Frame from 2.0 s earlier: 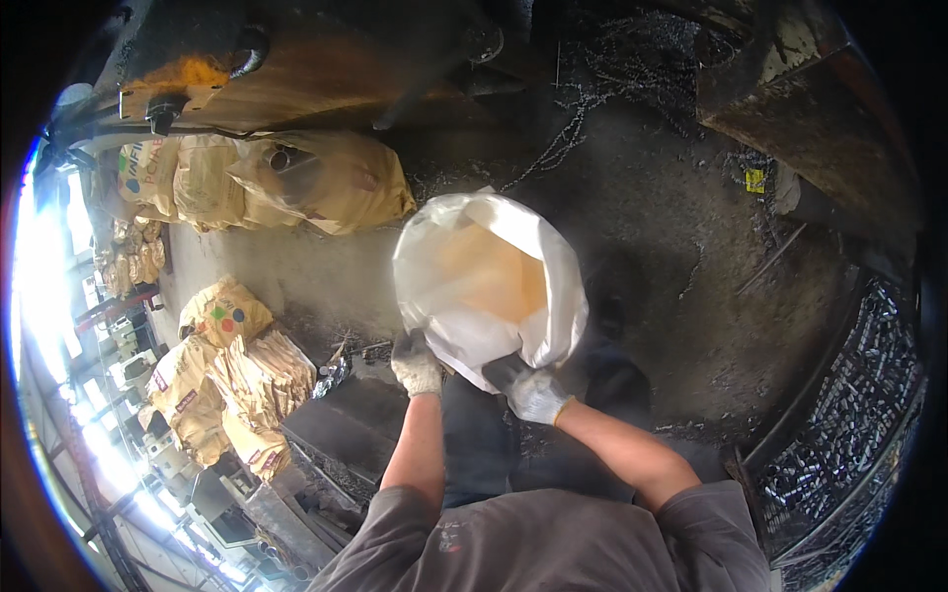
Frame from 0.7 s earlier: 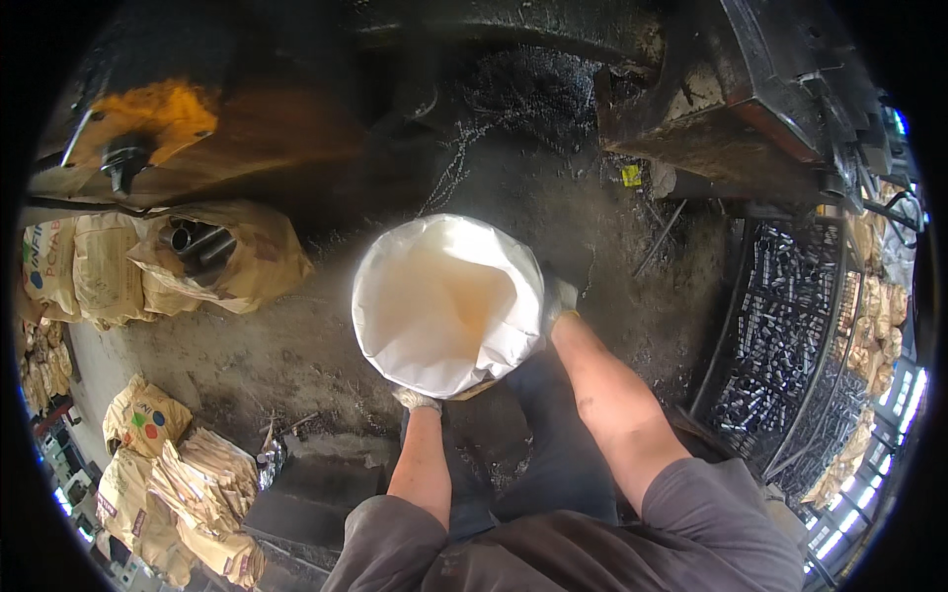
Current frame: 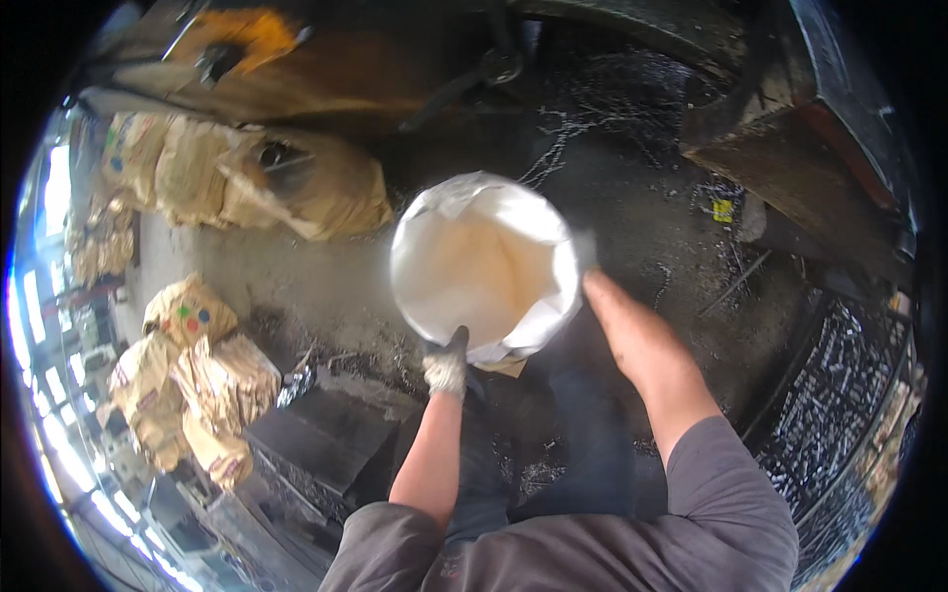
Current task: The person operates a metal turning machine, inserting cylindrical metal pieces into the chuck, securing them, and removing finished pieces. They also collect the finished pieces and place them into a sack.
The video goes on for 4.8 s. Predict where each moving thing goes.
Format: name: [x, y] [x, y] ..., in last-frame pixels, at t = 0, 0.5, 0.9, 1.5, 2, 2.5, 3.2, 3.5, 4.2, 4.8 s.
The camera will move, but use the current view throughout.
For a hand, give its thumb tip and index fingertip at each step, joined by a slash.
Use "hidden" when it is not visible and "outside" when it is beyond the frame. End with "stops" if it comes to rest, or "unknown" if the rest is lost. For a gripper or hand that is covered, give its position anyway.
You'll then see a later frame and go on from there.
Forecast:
white-lined paper sack: [484, 269] [429, 361] [380, 420] [364, 436] hidden hidden hidden hidden hidden hidden
left hand: [464, 328]/[442, 326] [418, 420]/[404, 410] [384, 450]/[396, 446] [329, 356]/[329, 353] [249, 121]/[256, 126] [280, 142]/[320, 150] [518, 18]/[512, 23] unknown
right hand: [550, 235]/[553, 241] [705, 357]/[705, 355] [696, 427]/[695, 435] [724, 445]/[722, 453] [842, 318]/[836, 318] unknown

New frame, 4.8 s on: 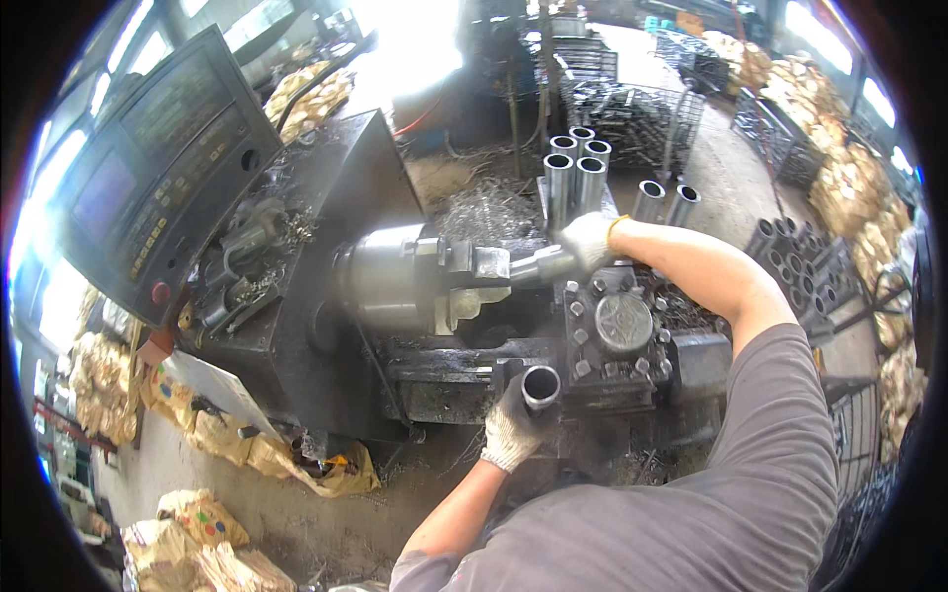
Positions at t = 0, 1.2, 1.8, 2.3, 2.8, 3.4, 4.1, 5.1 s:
steel tube: [539, 266] [641, 431] [636, 428] [636, 428] [636, 428] [636, 428] [636, 428] [625, 421]
steel tube: [536, 394] [533, 382] [471, 390] [502, 414] [540, 239] [533, 274] [520, 267] [520, 267]
split metal clamping sleeve: [493, 266] [527, 433] [527, 433] [492, 395] [522, 244] [494, 267] [491, 264] hidden
left hand: [558, 405]/[536, 376] [519, 442]/[486, 398] [437, 376]/[460, 363] [448, 401]/[479, 385] [481, 361]/[479, 350] [315, 466]/[332, 468] [288, 459]/[282, 457] [462, 563]/[463, 561]
right hand: [586, 278]/[574, 251] [597, 450]/[605, 421] [543, 458]/[545, 441] [486, 445]/[507, 429] [582, 255]/[559, 214] [567, 292]/[566, 277] [635, 246]/[632, 220] [604, 446]/[614, 420]

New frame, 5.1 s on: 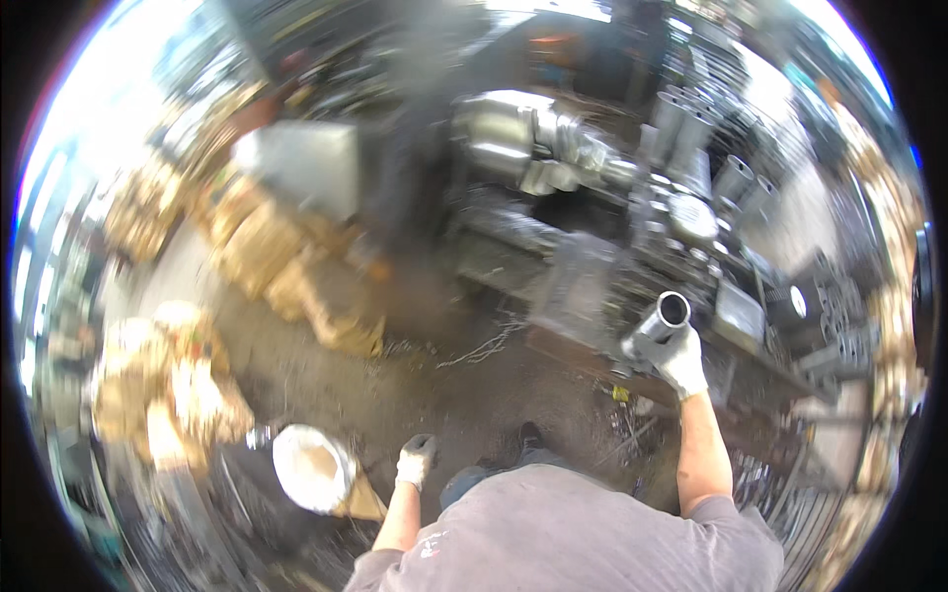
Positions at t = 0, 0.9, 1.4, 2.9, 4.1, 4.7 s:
steel tube: [659, 324] outside outside stops
left hand: [435, 439]/[436, 439] outside outside unknown
right hand: [630, 346]/[645, 328] outside outside outside outside [281, 588]/[268, 579]

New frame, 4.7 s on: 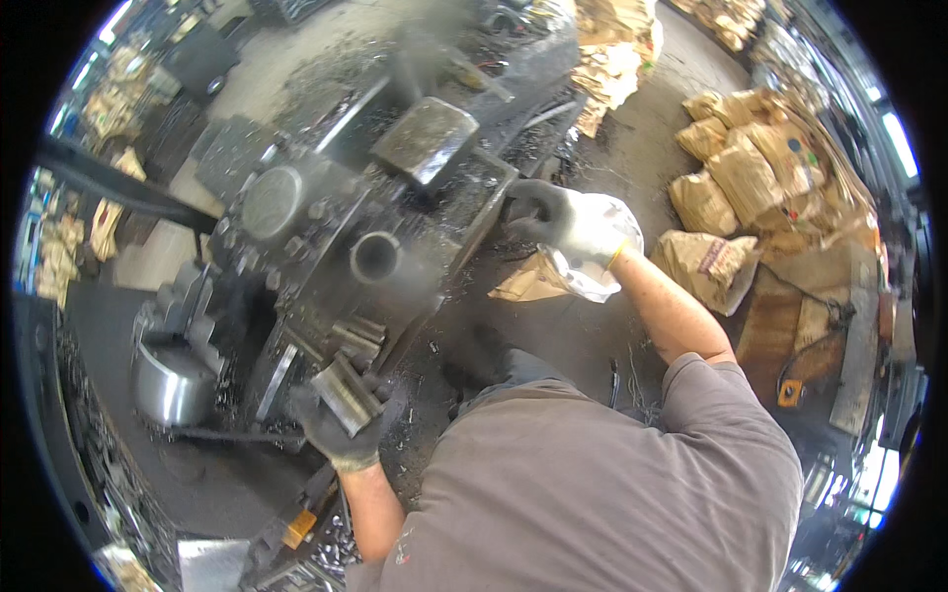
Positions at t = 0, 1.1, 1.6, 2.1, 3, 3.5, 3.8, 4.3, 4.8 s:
steel tube: [379, 263] [156, 367] [214, 252] [224, 246] [205, 272] [205, 272] hidden hidden hidden
split metal clamping sleeve: [345, 394] [131, 379] [184, 276] [186, 278] [186, 278] hidden hidden hidden hidden
left hand: [288, 391]/[333, 355] [200, 401]/[196, 357] [345, 498]/[345, 487] [331, 541]/[337, 532] [87, 399]/[57, 405] [318, 458]/[311, 458] [648, 519]/[641, 513] [769, 346]/[778, 341] [635, 509]/[634, 501]
right hand: [521, 234]/[520, 202] [222, 363]/[196, 314] [262, 239]/[251, 228] [276, 235]/[270, 214] [375, 348]/[352, 330] [397, 406]/[378, 405] [460, 519]/[452, 519] [593, 570]/[588, 567] outside

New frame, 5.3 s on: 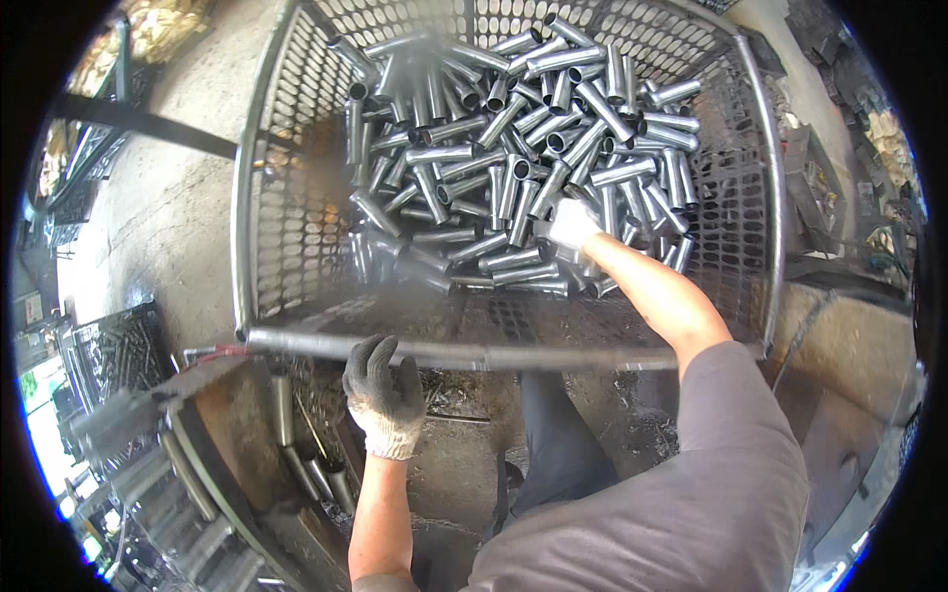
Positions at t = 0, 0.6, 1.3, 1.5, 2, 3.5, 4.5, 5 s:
steel tube: hidden [519, 163] [320, 353] [385, 554] outside outside stops
steel tube: hidden hidden [518, 182] [466, 223] outside outside stops
left hand: [404, 365]/[395, 345] [426, 297]/[394, 251] [309, 399]/[359, 363] [403, 553]/[402, 512] outside outside outside outside
right hand: [542, 223]/[548, 205] [516, 177]/[520, 158] [521, 175]/[527, 161] [474, 213]/[456, 179] outside outside outside outside

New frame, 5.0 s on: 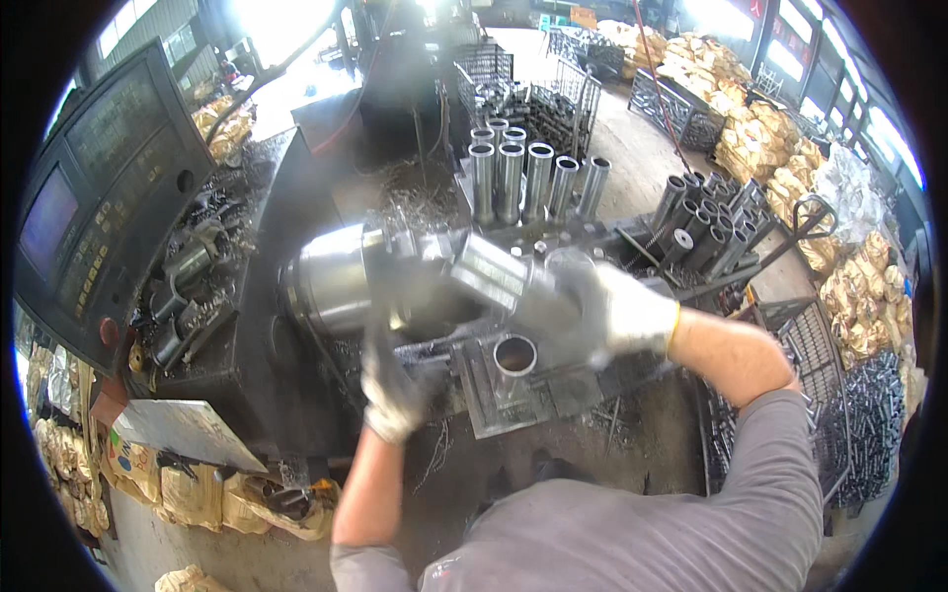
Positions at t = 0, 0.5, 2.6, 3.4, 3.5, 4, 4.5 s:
steel tube: [511, 284] [500, 423] [612, 370] stops
steel tube: [514, 366] [514, 366] [488, 226] [460, 247] [461, 250] [480, 248] [480, 248]
split metal clamping sleeve: [489, 271] [485, 445] [473, 235] [446, 251] [445, 254] hidden hidden
left hand: [439, 342]/[400, 292] [463, 418]/[470, 412] [477, 333]/[463, 322] [297, 500]/[314, 504] [296, 495]/[312, 502] [206, 391]/[178, 377] [228, 348]/[199, 322]
right hand: [546, 344]/[545, 303] [521, 464]/[515, 448] [528, 229]/[495, 202] [482, 277]/[488, 267] [478, 277]/[473, 258] [651, 252]/[644, 233] [682, 352]/[678, 335]

